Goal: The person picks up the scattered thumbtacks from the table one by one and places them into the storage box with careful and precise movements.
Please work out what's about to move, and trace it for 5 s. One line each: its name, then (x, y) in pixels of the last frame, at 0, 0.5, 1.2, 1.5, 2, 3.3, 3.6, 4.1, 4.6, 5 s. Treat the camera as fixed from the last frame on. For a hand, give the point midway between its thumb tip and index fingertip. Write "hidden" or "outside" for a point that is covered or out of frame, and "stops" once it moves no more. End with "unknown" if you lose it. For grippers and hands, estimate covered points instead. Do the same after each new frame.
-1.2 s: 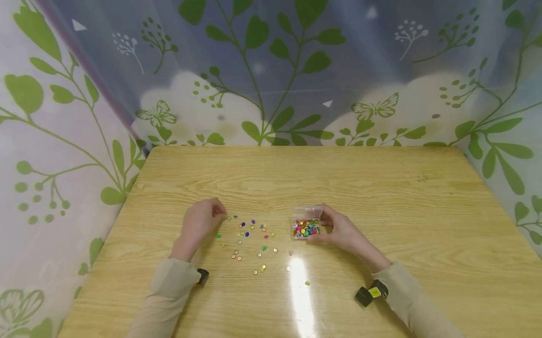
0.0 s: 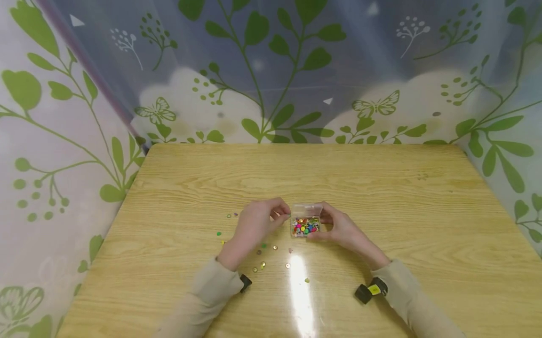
green thumbtack: (289, 214) (299, 222) hidden hidden hidden hidden hidden hidden hidden hidden
silver thumbtack: (229, 216) (229, 216) (229, 216) (229, 216) (227, 208) (298, 221) hidden hidden hidden hidden
purple-rimmed metal thumbtack: (235, 215) (235, 215) (235, 215) (235, 215) (235, 215) (235, 215) (236, 215) (237, 214) (237, 214) (245, 210)
left hand: (288, 214) (297, 219) (247, 204) (233, 210) (229, 206) (297, 218) (285, 210) (245, 202) (240, 212) (248, 209)

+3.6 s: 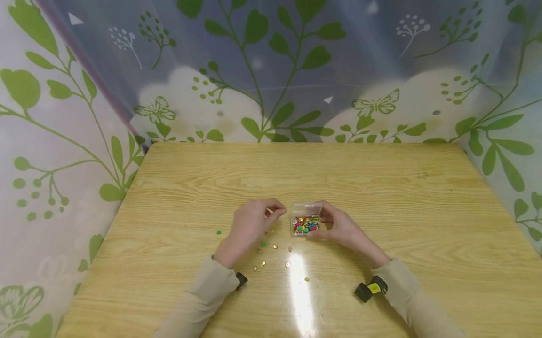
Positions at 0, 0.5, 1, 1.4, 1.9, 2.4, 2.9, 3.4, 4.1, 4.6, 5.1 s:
purple-rimmed metal thumbtack: (236, 214) (236, 213) (237, 213) (245, 209) (283, 213) (298, 214) hidden hidden hidden hidden hidden
green thumbtack: (218, 232) (218, 232) (218, 232) (218, 232) (218, 232) (218, 232) (218, 232) (218, 232) (226, 227) (268, 220) (298, 216)
left hand: (285, 209) (245, 201) (240, 211) (247, 208) (282, 211) (297, 212) (260, 200) (228, 219) (230, 222) (267, 218) (296, 214)

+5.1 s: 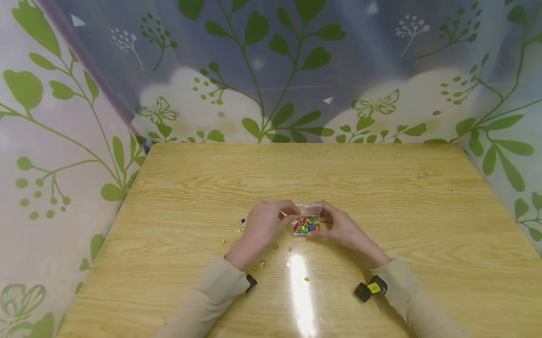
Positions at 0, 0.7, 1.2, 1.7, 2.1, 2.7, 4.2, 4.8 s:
dark blue thumbtack: (243, 221) (243, 221) (244, 220) (249, 219) (273, 216) (299, 221) hidden hidden
violet-blue thumbtack: (253, 218) (253, 218) (253, 218) (253, 218) hidden hidden (268, 215) (298, 216)
left hand: (296, 214) (253, 202) (246, 218) (252, 216) (274, 213) (298, 217) (269, 213) (299, 214)

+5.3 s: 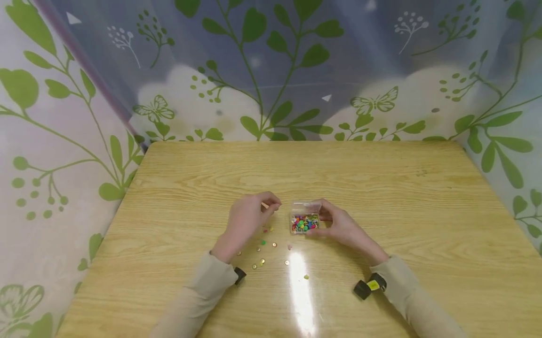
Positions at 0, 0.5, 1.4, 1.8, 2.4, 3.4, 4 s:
silver thumbtack: (262, 220) (262, 220) (267, 217) (286, 218) (303, 215) hidden hidden
gold thumbtack: hidden hidden hidden hidden hidden (252, 221) (264, 218)
left hand: (279, 204) (262, 213) (266, 213) (286, 216) (303, 213) (253, 219) (265, 215)

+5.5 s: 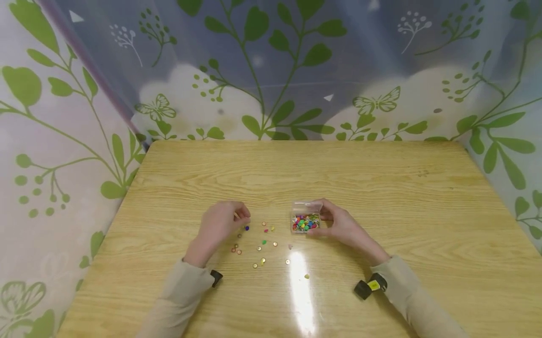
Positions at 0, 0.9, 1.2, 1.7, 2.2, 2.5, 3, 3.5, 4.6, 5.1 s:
gold thumbtack: hidden (253, 220) (276, 218) (302, 221) hidden hidden hidden hidden hidden hidden
copper-gold thumbtack: (263, 223) (263, 223) (263, 223) (263, 223) (263, 223) (263, 223) (269, 217) (293, 216) hidden hidden
left hand: (251, 217) (254, 217) (276, 216) (302, 218) (270, 210) (265, 220) (269, 215) (292, 216) (275, 227) (280, 219)

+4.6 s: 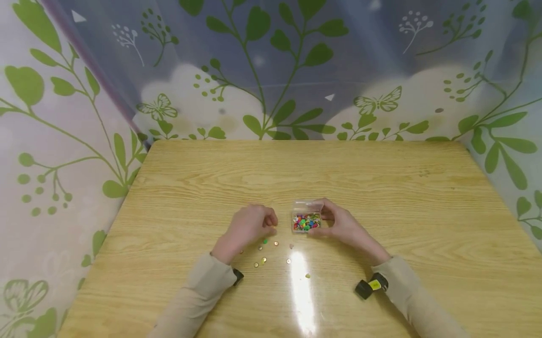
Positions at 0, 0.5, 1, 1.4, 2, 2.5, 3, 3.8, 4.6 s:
yellow thumbtack: (274, 229) (280, 220) (297, 215) hidden hidden hidden hidden hidden hidden
red thumbtack: (267, 230) (267, 230) (267, 230) (267, 230) (268, 230) (285, 220) (295, 215) hidden hidden
left hand: (276, 226) (281, 219) (297, 213) (281, 212) (270, 227) (285, 219) (295, 212) (243, 217) (228, 236)

